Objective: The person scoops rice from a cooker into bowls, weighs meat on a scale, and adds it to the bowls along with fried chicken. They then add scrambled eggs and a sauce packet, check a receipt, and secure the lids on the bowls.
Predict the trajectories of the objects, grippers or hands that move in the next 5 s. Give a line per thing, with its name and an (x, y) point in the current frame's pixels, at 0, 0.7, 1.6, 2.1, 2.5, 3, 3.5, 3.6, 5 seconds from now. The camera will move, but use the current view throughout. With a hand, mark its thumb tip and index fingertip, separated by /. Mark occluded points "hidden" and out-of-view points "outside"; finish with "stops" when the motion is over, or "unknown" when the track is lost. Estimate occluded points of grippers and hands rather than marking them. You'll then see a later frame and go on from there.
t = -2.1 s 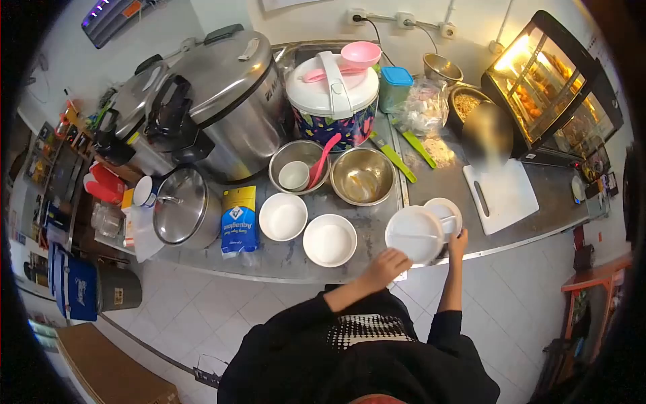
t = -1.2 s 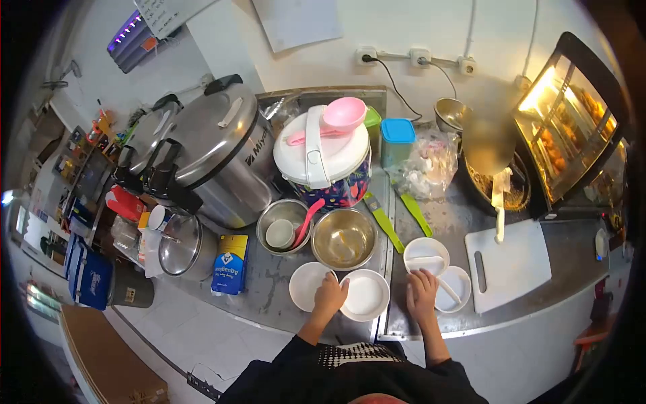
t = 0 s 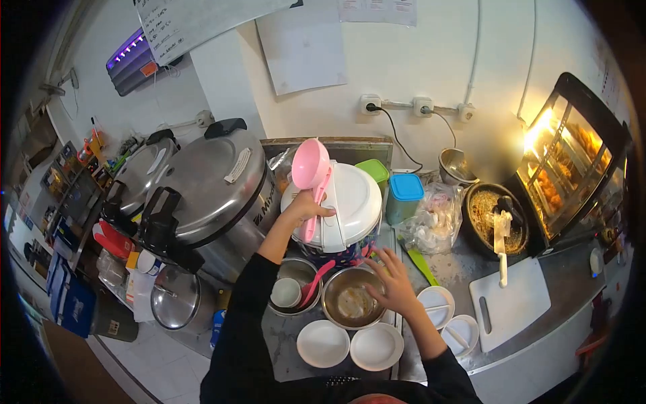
pink rice ladle: (311, 170) (322, 175) (328, 219) (325, 206) (326, 206) (316, 205) (327, 297) (352, 338) (351, 308)
white rice cooker lid: (334, 205) (320, 117) (314, 122) stops
left hand: (336, 211)/(328, 193) (302, 186)/(302, 172) (314, 216)/(328, 203) (300, 207)/(307, 209) (312, 206)/(322, 196) (303, 229)/(306, 225) (330, 325)/(328, 314) (337, 348)/(346, 329) (333, 323)/(342, 301)
right hand: (367, 287)/(369, 260) (350, 125)/(367, 107) unknown

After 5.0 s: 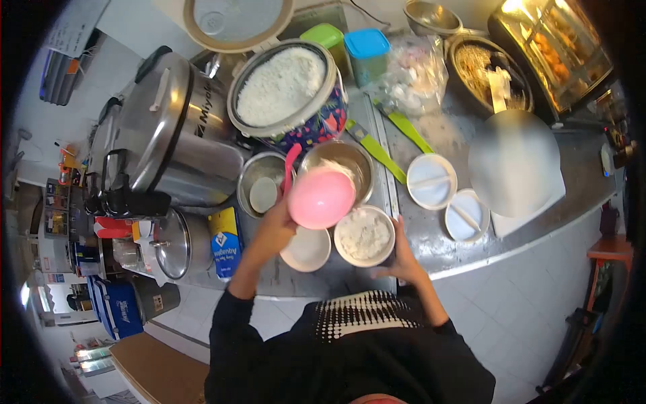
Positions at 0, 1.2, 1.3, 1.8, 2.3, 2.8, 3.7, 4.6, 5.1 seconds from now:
pink rice ladle: (320, 198) (277, 91) (273, 98) (287, 81) (274, 76) (228, 105) (299, 244) (189, 229) (304, 33)
white rice cooker lid: (238, 16) (238, 16) (238, 16) (238, 16) (238, 16) (238, 16) (238, 16) (258, 56) (276, 84)
left hand: (303, 222)/(307, 191) (267, 87)/(278, 77) (263, 93)/(274, 82) (279, 84)/(283, 67) (257, 102)/(258, 99) (236, 131)/(235, 130) (284, 261)/(282, 237) (211, 240)/(206, 223) (314, 45)/(273, 25)
right hand: (373, 273)/(402, 216) (302, 130)/(335, 98) (304, 129)/(335, 97) (322, 125)/(332, 95) (339, 90)/(342, 66) (340, 111)/(342, 98) (377, 201)/(379, 193) (284, 42)/(267, 31) (435, 224)/(437, 216)

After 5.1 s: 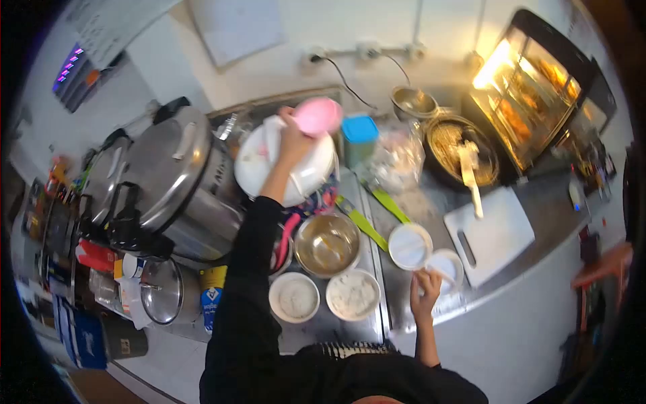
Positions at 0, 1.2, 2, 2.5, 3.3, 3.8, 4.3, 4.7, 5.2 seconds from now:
white paper bowl: (294, 298) (294, 298) (294, 303) (400, 317) (537, 197) stops
white paper bowl: (353, 295) (353, 295) (354, 297) (502, 269) (553, 199) stops
white divided bowl insert: (410, 246) (293, 295) (295, 299) (397, 314) (540, 193) stops
white divided bowl insert: (444, 271) (354, 291) (356, 292) (503, 265) (554, 195) stops
left hand: (322, 130)/(292, 108) (304, 317)/(300, 299) (279, 308)/(278, 308) (386, 322)/(384, 318) (533, 178)/(531, 177) (530, 178)/(530, 175) (570, 200)/(570, 198) (583, 209)/(584, 207) (594, 214)/(594, 213)
right hand: (416, 277)/(417, 271) (351, 312)/(346, 300) (374, 306)/(374, 298) (513, 282)/(509, 278) (562, 218)/(561, 216) (546, 196)/(541, 192) (565, 174)/(559, 169) (569, 189)/(563, 192) (600, 199)/(592, 188)

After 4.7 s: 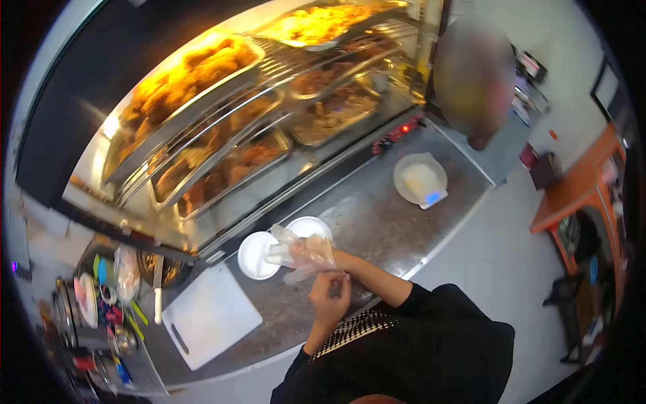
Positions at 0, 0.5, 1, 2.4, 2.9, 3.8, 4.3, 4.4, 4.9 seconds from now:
white paper bowl: (310, 231) (310, 231) (315, 242) (429, 175) stops
white divided bowl insert: (309, 228) (309, 228) (299, 246) (430, 171) stops
clear round plastic container: (419, 178) (419, 178) (426, 168) (441, 147) stops
sliding glass door of food warmer: (338, 86) (338, 86) (338, 86) (350, 87) (264, 113) (261, 126) stops
small steel pan of meat: hidden (384, 76) (384, 76) (384, 76) (384, 76) (403, 94) (376, 208) (371, 217) (380, 214)
dark long-handled spoon: hidden hidden hidden hidden hidden (408, 100) (371, 220) (366, 228) (387, 230)
left hand: (345, 276)/(340, 275) (464, 219)/(462, 217) (317, 256)/(307, 276) (433, 69)/(439, 63) (380, 95)/(384, 86) (421, 118)/(395, 97) (376, 216)/(375, 217) (374, 224)/(374, 226) (393, 226)/(395, 231)
right hand: (289, 244)/(289, 248) (482, 173)/(452, 157) (443, 159)/(446, 146) (469, 196)/(468, 185) (418, 105)/(413, 105) (424, 105)/(418, 106) (403, 218)/(401, 219) (400, 229)/(401, 229) (409, 230)/(410, 234)

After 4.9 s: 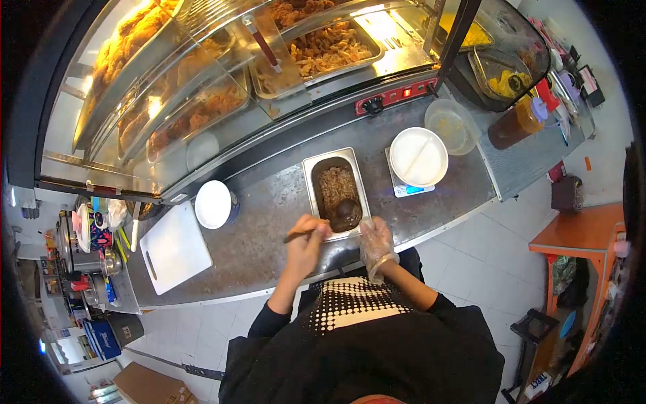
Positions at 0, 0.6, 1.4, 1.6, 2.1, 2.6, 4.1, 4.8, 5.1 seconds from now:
small steel pan of meat: (336, 193) (344, 188) stops
dark long-handled spoon: (318, 225) (327, 220) (325, 210) (319, 211) (323, 212) (316, 217) (292, 207) (292, 212) (298, 213)
left hand: (325, 223)/(329, 228) (332, 219)/(336, 229) (313, 199)/(319, 210) (293, 200)/(302, 210) (325, 206)/(329, 216) (289, 219)/(297, 224) (258, 217)/(268, 221) (260, 221)/(270, 225) (265, 220)/(276, 224)
right hand: (362, 223)/(362, 228) (365, 221)/(367, 223) (365, 220)/(367, 219) (367, 219)/(371, 208) (367, 222)/(378, 196) (364, 225)/(378, 196) (347, 188)/(343, 174) (363, 183)/(353, 168) (343, 209)/(347, 182)

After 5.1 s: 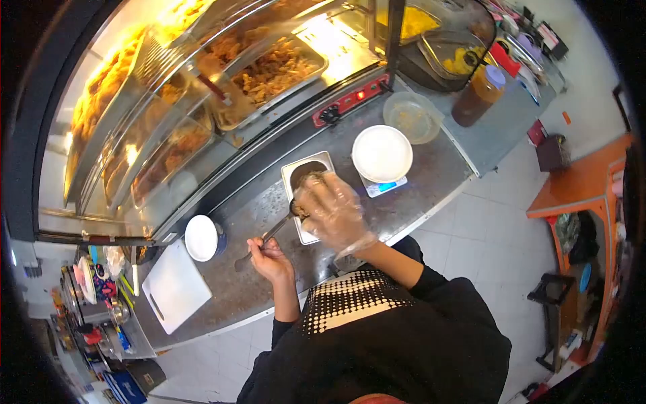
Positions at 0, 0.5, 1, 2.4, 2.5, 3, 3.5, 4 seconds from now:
dark long-handled spoon: (275, 230) (296, 238) (293, 232) (363, 179) (320, 181) (299, 229) (309, 221) (294, 223)
left hand: (245, 242)/(257, 245) (284, 239)/(295, 243) (272, 242)/(283, 244) (355, 182)/(358, 188) (306, 188)/(317, 194) (286, 225)/(296, 232) (315, 236)/(312, 236) (276, 216)/(286, 225)
right hand: (311, 218)/(309, 192) (348, 209)/(351, 190) (356, 217)/(358, 202) (398, 207)/(397, 205) (391, 210)/(390, 207) (351, 227)/(354, 214) (346, 233)/(350, 212) (347, 234)/(349, 217)

